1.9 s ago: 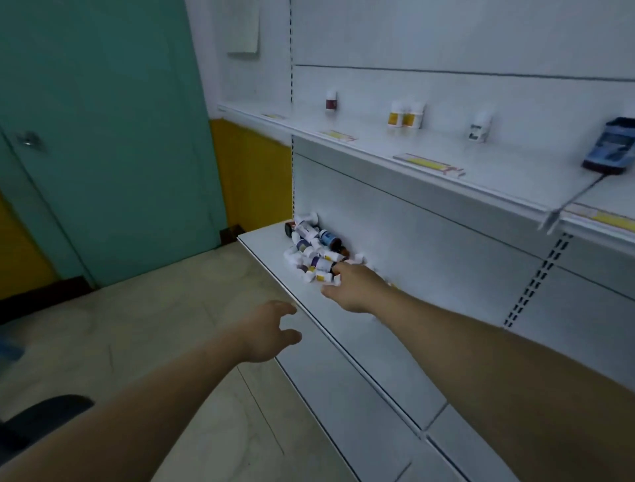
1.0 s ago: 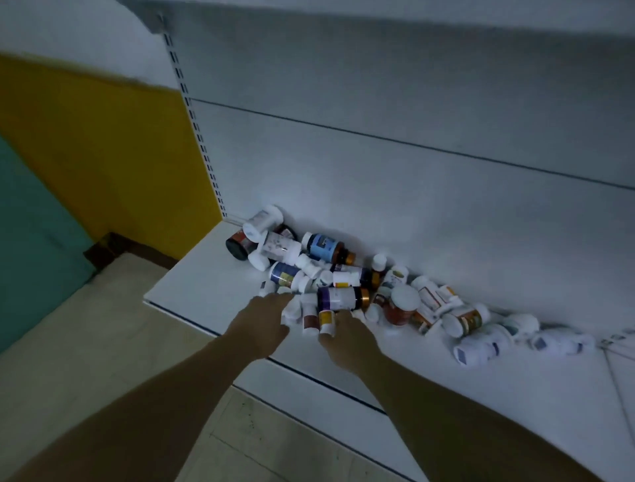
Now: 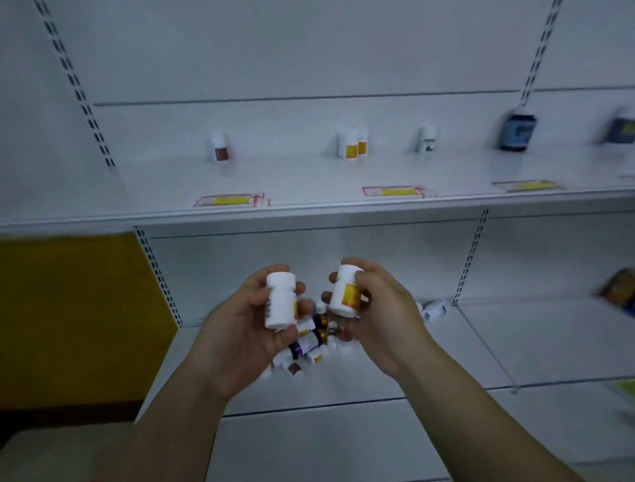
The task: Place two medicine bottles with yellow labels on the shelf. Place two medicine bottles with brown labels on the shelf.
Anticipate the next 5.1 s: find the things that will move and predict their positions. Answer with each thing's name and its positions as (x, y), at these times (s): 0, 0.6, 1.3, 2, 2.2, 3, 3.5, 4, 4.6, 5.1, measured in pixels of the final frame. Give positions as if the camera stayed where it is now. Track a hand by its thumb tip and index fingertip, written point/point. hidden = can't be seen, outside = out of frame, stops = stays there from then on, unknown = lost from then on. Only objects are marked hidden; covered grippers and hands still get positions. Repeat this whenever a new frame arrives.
small white bottle with yellow label: (281, 300) (414, 164) (360, 163) (356, 151) stops
small white bottle with yellow label: (346, 290) (486, 144) (385, 158) (369, 146) stops
small white bottle with brown label: (251, 366) (251, 366) (251, 366) (251, 366) (251, 366) (251, 366) (251, 366) (251, 366) (255, 374) (203, 343)
small white bottle with brown label: (293, 367) (293, 367) (293, 367) (293, 367) (293, 367) (293, 367) (293, 367) (293, 367) (301, 376) (261, 341)
left hand: (272, 292)/(290, 270) (402, 152)/(426, 125) (363, 166)/(363, 143) (354, 152)/(349, 142) (358, 154)/(348, 140) (321, 219)/(300, 194) (261, 386)/(248, 360) (254, 381)/(241, 358) (249, 371)/(253, 355) (197, 339)/(206, 319)
right hand: (353, 279)/(340, 264) (484, 120)/(475, 101) (378, 144)/(380, 134) (368, 146)/(369, 133) (368, 147)/(367, 131) (312, 168)/(310, 145) (274, 309)/(273, 279) (286, 368)/(291, 358) (295, 385)/(297, 375) (261, 330)/(251, 321)

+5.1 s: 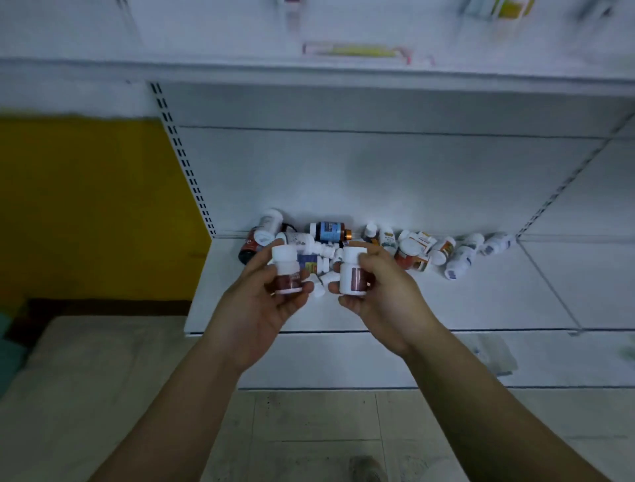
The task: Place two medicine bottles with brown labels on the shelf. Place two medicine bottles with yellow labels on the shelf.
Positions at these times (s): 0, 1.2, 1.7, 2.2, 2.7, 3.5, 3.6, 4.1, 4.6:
small white bottle with brown label: (287, 269) outside outside outside stops
small white bottle with brown label: (353, 271) (326, 8) (319, 3) (331, 0) outside stops
left hand: (280, 263)/(287, 240) (284, 10)/outside (290, 3)/outside (313, 1)/outside outside (317, 268)/(300, 197) (315, 312)/(298, 256) (308, 309)/(295, 277) (306, 295)/(317, 276)
right hand: (357, 259)/(344, 247) outside outside outside outside (303, 105)/(317, 23) (302, 176)/(311, 103) (343, 264)/(346, 252) (336, 292)/(331, 271)

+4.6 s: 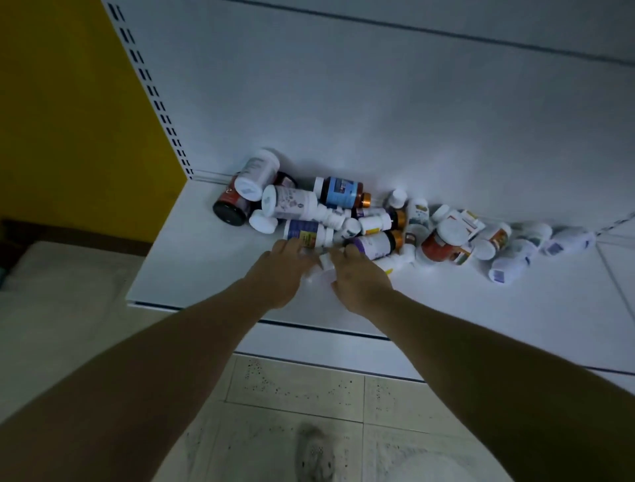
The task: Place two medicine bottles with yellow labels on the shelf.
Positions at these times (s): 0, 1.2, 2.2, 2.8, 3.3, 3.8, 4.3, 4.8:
small white bottle with yellow label: (309, 268) hidden hidden outside outside outside stops
small white bottle with green label: (328, 260) hidden hidden outside outside outside outside outside

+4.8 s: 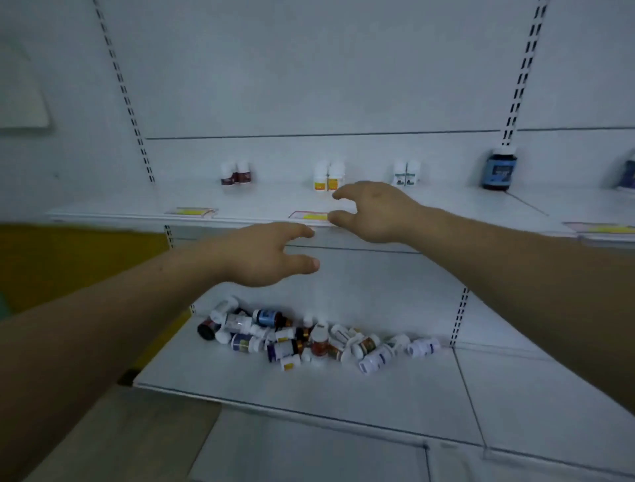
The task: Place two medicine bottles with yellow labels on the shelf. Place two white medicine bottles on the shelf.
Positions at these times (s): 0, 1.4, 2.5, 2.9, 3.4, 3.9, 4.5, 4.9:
large white bottle with red label: (319, 342) (318, 347) (235, 311) (437, 259) outside outside outside outside
white bottle with orange and green label: (336, 351) (332, 348) (305, 343) (622, 303) hidden outside outside outside
left hand: (321, 258)/(316, 227) (320, 348)/(317, 330) (222, 363)/(244, 309) (429, 302)/(442, 247) outside outside outside outside
right hand: (327, 213)/(332, 191) (334, 358)/(339, 336) (319, 328)/(300, 326) outside/(574, 264) unknown

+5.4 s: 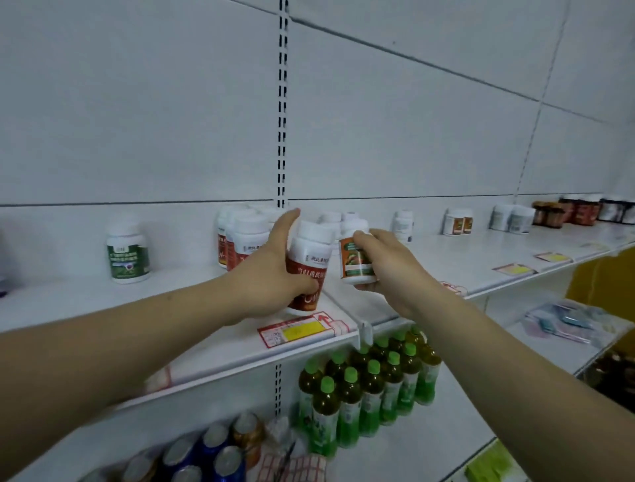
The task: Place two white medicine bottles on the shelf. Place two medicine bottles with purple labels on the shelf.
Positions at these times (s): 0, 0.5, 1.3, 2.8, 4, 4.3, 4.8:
large white bottle with red label: (309, 267) (289, 264) (266, 249) hidden (362, 263) (362, 263) hidden
white bottle with orange and green label: (357, 251) (332, 257) (324, 253) (476, 228) hidden hidden hidden
left hand: (317, 282)/(302, 209) (312, 270)/(288, 208) (286, 257)/(259, 203) (494, 251)/(461, 243) (470, 347)/(400, 310) unknown
right hand: (354, 232)/(352, 234) (325, 247)/(323, 224) (318, 259)/(319, 225) (477, 230)/(472, 212) (425, 276)/(378, 230) unknown

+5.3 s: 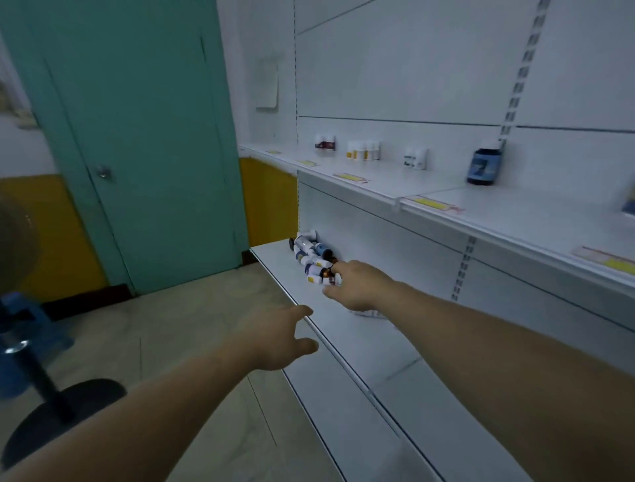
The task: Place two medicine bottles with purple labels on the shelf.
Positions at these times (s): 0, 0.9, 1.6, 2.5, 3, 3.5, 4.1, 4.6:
wide white jar with pale label: hidden (292, 224) (306, 244) (291, 232) (275, 210) (234, 179) (235, 168) (277, 182)
purple bottle with gold cap: hidden (301, 250) (314, 269) (305, 255) (282, 221) (236, 183) (223, 168) (248, 176)
left hand: (319, 339)/(311, 303) (271, 245)/(278, 237) (299, 250)/(312, 238) (291, 236)/(296, 235) (273, 211)/(277, 207) (225, 180)/(237, 169) (218, 170)/(231, 152) (250, 184)/(267, 159)
right hand: (321, 286)/(330, 267) (301, 244)/(310, 246) (308, 265)/(328, 271) (293, 256)/(316, 251) (277, 218)/(299, 212) (238, 174)/(249, 180) (222, 159)/(241, 163) (254, 159)/(270, 163)

